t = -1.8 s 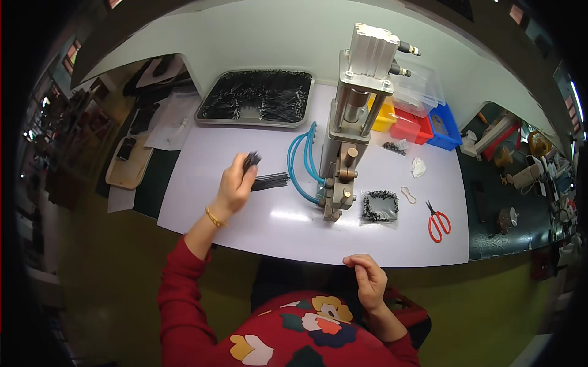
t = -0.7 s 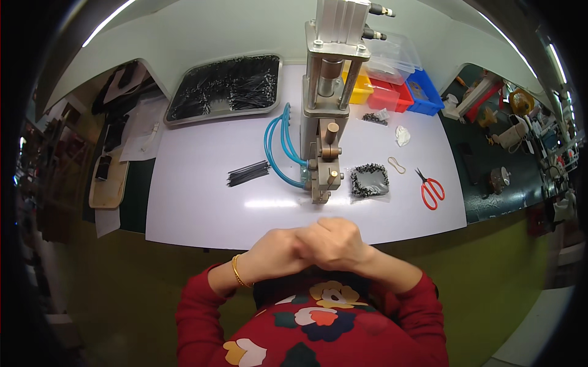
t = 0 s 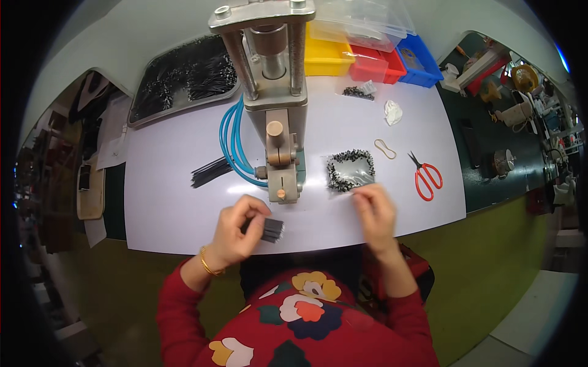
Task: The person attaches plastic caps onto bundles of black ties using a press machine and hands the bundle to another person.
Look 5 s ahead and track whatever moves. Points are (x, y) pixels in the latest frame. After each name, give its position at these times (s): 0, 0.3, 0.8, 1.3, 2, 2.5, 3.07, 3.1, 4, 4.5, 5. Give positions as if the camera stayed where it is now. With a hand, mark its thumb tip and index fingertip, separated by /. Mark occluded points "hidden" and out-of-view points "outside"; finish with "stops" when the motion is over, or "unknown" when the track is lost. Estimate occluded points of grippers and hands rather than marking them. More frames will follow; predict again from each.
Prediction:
bundle of black ties: (265, 228) (272, 215) (273, 216) (269, 219) (273, 221) (272, 221) (264, 218) (264, 218) (268, 216) (272, 217) (272, 217)
left hand: (264, 220)/(265, 214) (277, 207)/(277, 200) (280, 203)/(280, 204) (277, 201)/(277, 208) (280, 202)/(278, 209) (280, 204)/(284, 205) (270, 201)/(272, 207) (270, 200)/(272, 206) (274, 199)/(274, 204) (280, 202)/(279, 206) (278, 202)/(280, 205)
right hand: (358, 195)/(357, 191) (372, 184)/(374, 182) (337, 204)/(336, 201) (302, 204)/(302, 200) (300, 205)/(301, 202) (313, 201)/(310, 203) (371, 185)/(372, 183) (370, 186)/(371, 183) (298, 201)/(298, 199) (300, 203)/(300, 200) (307, 200)/(307, 200)

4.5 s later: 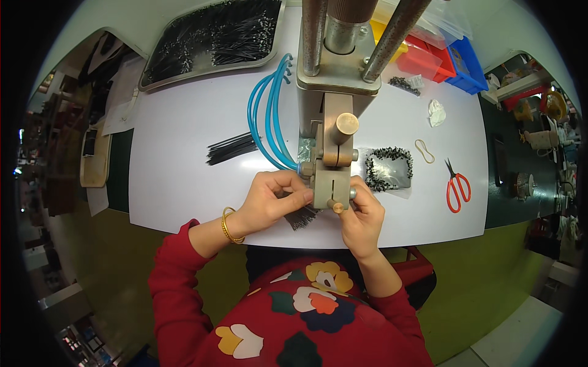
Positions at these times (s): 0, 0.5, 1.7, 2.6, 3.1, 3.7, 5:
right hand: (330, 200)/(332, 197) (340, 198)/(339, 197) (402, 192)/(408, 189) (401, 194)/(402, 192) (332, 197)/(333, 196) (331, 197)/(335, 195) (403, 190)/(405, 187)

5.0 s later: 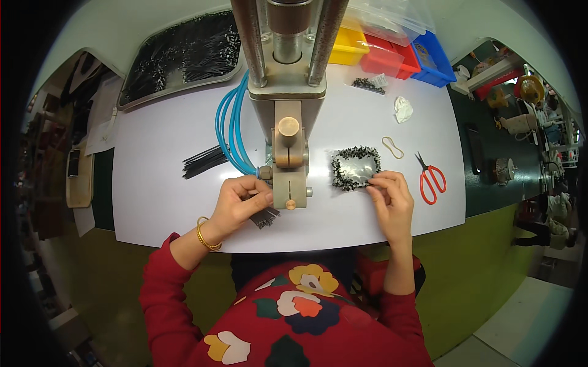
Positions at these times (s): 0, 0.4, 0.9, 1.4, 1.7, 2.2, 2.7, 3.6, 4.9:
right hand: (374, 187)/(375, 184) (370, 195)/(373, 192) (300, 200)/(303, 198) (300, 198)/(305, 198) (300, 199)/(305, 199) (317, 201)/(316, 204) (381, 180)/(381, 179) (303, 201)/(304, 202) (312, 198)/(310, 199)

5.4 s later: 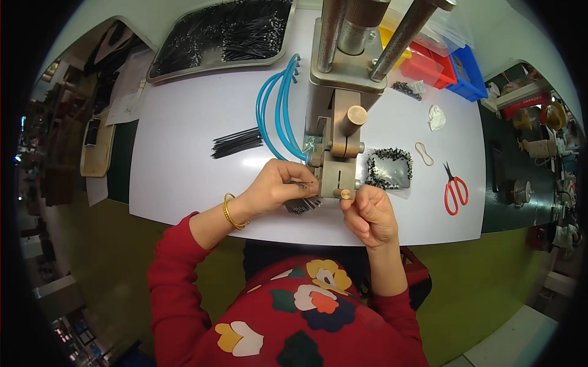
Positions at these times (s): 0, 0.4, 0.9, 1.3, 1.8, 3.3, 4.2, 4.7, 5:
bundle of black ties: (300, 201) (282, 200) (287, 204) (289, 204) (296, 202) (283, 192) (242, 161) (239, 157) (240, 155)
left hand: (311, 189)/(314, 192) (295, 186)/(299, 188) (298, 189)/(298, 189) (300, 190)/(301, 189) (307, 189)/(306, 190) (297, 182)/(297, 179) (266, 147)/(258, 163) (261, 145)/(256, 157) (258, 140)/(258, 154)
right hand: (365, 203)/(362, 208) (417, 194)/(418, 194) (400, 192)/(405, 189) (400, 192)/(404, 189) (376, 196)/(378, 195) (340, 192)/(327, 192) (333, 214)/(329, 207) unknown

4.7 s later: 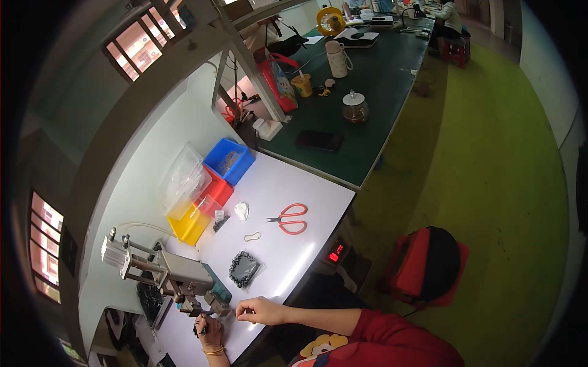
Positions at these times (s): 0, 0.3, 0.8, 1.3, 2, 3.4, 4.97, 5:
bundle of black ties: (199, 329) (201, 329) (201, 328) (228, 318) (229, 305) (228, 324) (233, 324) (234, 324)
left hand: (201, 318)/(207, 324) (200, 317)/(207, 322) (201, 315)/(206, 322) (216, 307)/(220, 313) (219, 301)/(225, 305) (224, 312)/(227, 316) (230, 314)/(234, 314) (230, 314)/(234, 314)

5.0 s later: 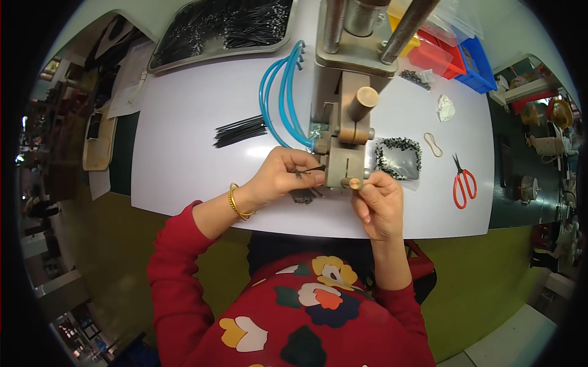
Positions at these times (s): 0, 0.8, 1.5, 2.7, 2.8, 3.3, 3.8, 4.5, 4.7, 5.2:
bundle of black ties: (303, 191) (309, 182) (304, 180) (302, 187) (302, 186) (301, 186) (315, 188) (312, 181) (310, 178) (304, 175)
left hand: (316, 177)/(317, 178) (324, 169)/(316, 179) (316, 165)/(309, 174) (315, 169)/(304, 177) (315, 170)/(308, 176) (316, 170)/(314, 177) (328, 180)/(308, 184) (324, 175)/(315, 181) (323, 168)/(315, 176) (313, 162)/(306, 171)
right hand: (360, 183)/(357, 185) (415, 177)/(414, 176) (344, 179)/(346, 178) (337, 177)/(341, 176) (344, 178)/(344, 177) (395, 172)/(388, 178) (414, 183)/(417, 180) (416, 174)/(416, 173) (415, 172)/(415, 172) (412, 174)/(411, 178)

